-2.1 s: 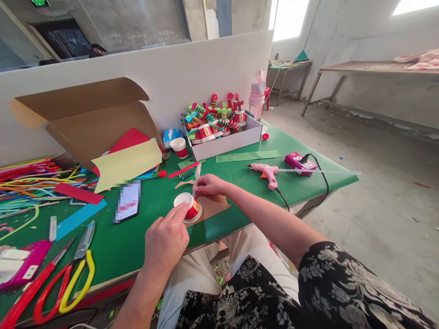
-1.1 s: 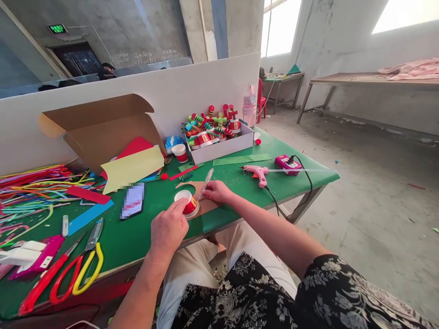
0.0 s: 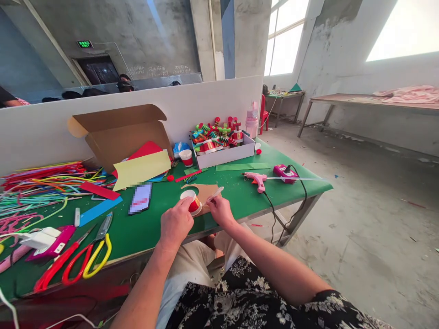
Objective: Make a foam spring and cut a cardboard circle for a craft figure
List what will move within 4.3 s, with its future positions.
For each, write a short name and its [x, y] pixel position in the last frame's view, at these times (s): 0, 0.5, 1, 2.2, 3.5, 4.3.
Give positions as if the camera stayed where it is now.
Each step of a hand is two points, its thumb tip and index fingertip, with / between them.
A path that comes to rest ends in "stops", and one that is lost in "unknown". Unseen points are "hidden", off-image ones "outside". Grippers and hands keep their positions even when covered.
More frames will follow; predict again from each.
white pen: [214, 195] [214, 196] [213, 197] [212, 203] [213, 210] [202, 217]
right hand: [209, 202]/[204, 203] [208, 204]/[204, 205] [207, 205]/[203, 207] [204, 206]/[204, 211] [200, 212]/[202, 213] [192, 217]/[192, 219]

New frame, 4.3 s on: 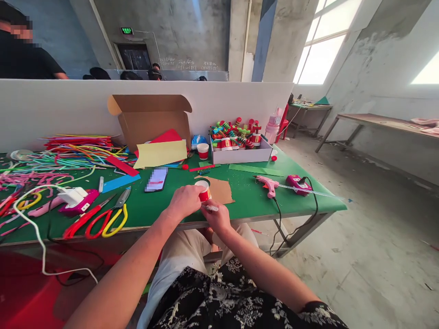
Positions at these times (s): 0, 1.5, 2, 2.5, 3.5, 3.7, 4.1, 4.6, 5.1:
red and white paper cup: [203, 190] [204, 192] [204, 191] [216, 179] [230, 170] stops
white pen: [211, 208] [239, 189] [239, 187] stops
brown cardboard sheet: [219, 191] [219, 191] [219, 191] [219, 191] [216, 209] [218, 210] [220, 209] [223, 202] [249, 202]
scissors with red and yellow handles: [112, 214] [112, 214] [112, 214] [112, 214] [112, 214] [116, 207] [113, 214] [155, 278] [187, 268]
left hand: [196, 198]/[204, 193] [195, 199]/[204, 193] [196, 198]/[205, 194] [182, 194]/[193, 184] [176, 226]/[178, 216] [123, 216]/[118, 215] [112, 223]/[102, 225] [164, 267]/[154, 276] unknown
right hand: [201, 207]/[201, 208] [234, 188]/[229, 184] [239, 181]/[234, 170] [209, 181]/[216, 174] [219, 223]/[217, 221] [225, 227]/[223, 226] [232, 228]/[227, 226] [236, 223]/[230, 221] [239, 221]/[239, 220]

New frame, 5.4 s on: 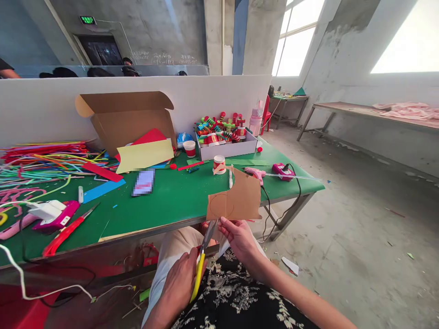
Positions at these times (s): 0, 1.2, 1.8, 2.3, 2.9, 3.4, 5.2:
brown cardboard sheet: [238, 196] [223, 207] [216, 217] [207, 217] [206, 218] [203, 221] [202, 224]
scissors with red and yellow handles: [202, 255] [187, 258] [196, 264] [195, 261] [197, 263] [197, 270] [193, 270]
left hand: [202, 260]/[202, 260] [188, 264]/[187, 260] [198, 262]/[196, 258] [195, 266]/[192, 268] [196, 266]/[194, 266] [201, 275]/[199, 274] [190, 276]/[190, 273]
right hand: [221, 218]/[222, 217] [235, 212]/[226, 210] [229, 220]/[218, 217] [227, 221]/[219, 221] [226, 226]/[216, 225] [228, 227]/[218, 229] [226, 227]/[224, 237]

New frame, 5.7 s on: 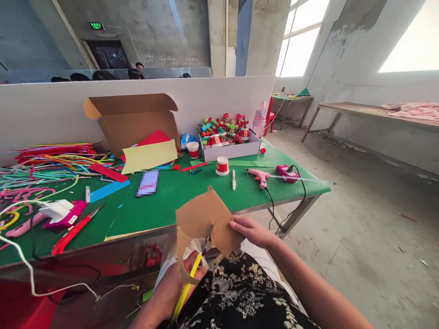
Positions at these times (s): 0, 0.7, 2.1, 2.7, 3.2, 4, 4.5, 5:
brown cardboard sheet: [205, 220] [194, 155] [192, 153] [189, 159] [187, 161] [186, 162] [184, 167] [183, 172]
scissors with red and yellow handles: [195, 224] [193, 176] [192, 172] [189, 176] [188, 176] [187, 174] [177, 164] [173, 163]
right hand: [228, 222]/[220, 228] [204, 156]/[207, 156] [204, 155]/[206, 153] [201, 158]/[204, 156] [203, 158]/[204, 157] [203, 159]/[204, 158] [206, 158]/[207, 156] [206, 160]/[208, 155]

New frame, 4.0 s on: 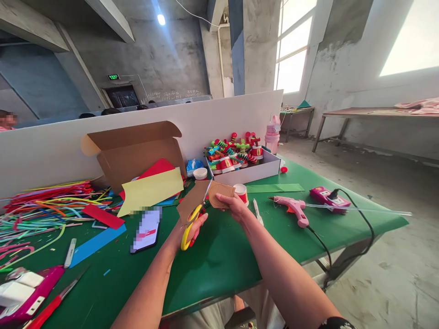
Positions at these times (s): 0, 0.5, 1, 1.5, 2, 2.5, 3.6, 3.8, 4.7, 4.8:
brown cardboard sheet: [193, 199] [192, 206] [191, 213] [195, 213] [178, 220] [163, 200] stops
scissors with red and yellow handles: [196, 217] [182, 206] [177, 202] [193, 210] [180, 197] [122, 201] [178, 207] [177, 206] [200, 203] [200, 204]
small rounded cardboard piece: hidden [222, 191] [221, 190] [224, 196] [223, 198] [218, 199] [205, 204] [203, 197] [225, 189] [226, 191]
left hand: [208, 213]/[200, 229] [198, 204]/[192, 210] [180, 211]/[175, 208] [193, 215]/[192, 206] [181, 206]/[175, 197] [144, 197]/[139, 198] [195, 204]/[187, 204] [195, 202]/[186, 202] [200, 207]/[197, 207] [198, 210]/[197, 206]
right hand: [216, 195]/[216, 191] [219, 193]/[220, 188] [220, 195]/[221, 188] [223, 200]/[219, 194] [224, 201]/[218, 194] [221, 202]/[215, 195] [208, 201]/[208, 199] [206, 199]/[206, 200] [221, 188]/[225, 183] [223, 187]/[226, 183]

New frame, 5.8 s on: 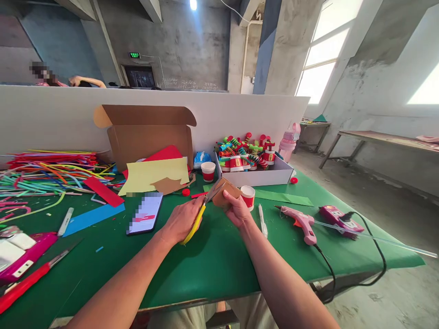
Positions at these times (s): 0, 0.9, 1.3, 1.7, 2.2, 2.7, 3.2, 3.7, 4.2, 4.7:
left hand: [198, 214]/[207, 201] [200, 212]/[205, 203] [201, 212]/[205, 204] [201, 212]/[204, 207] [200, 211]/[202, 206] [203, 209]/[204, 203] [202, 210]/[202, 206] [200, 211]/[201, 208] stops

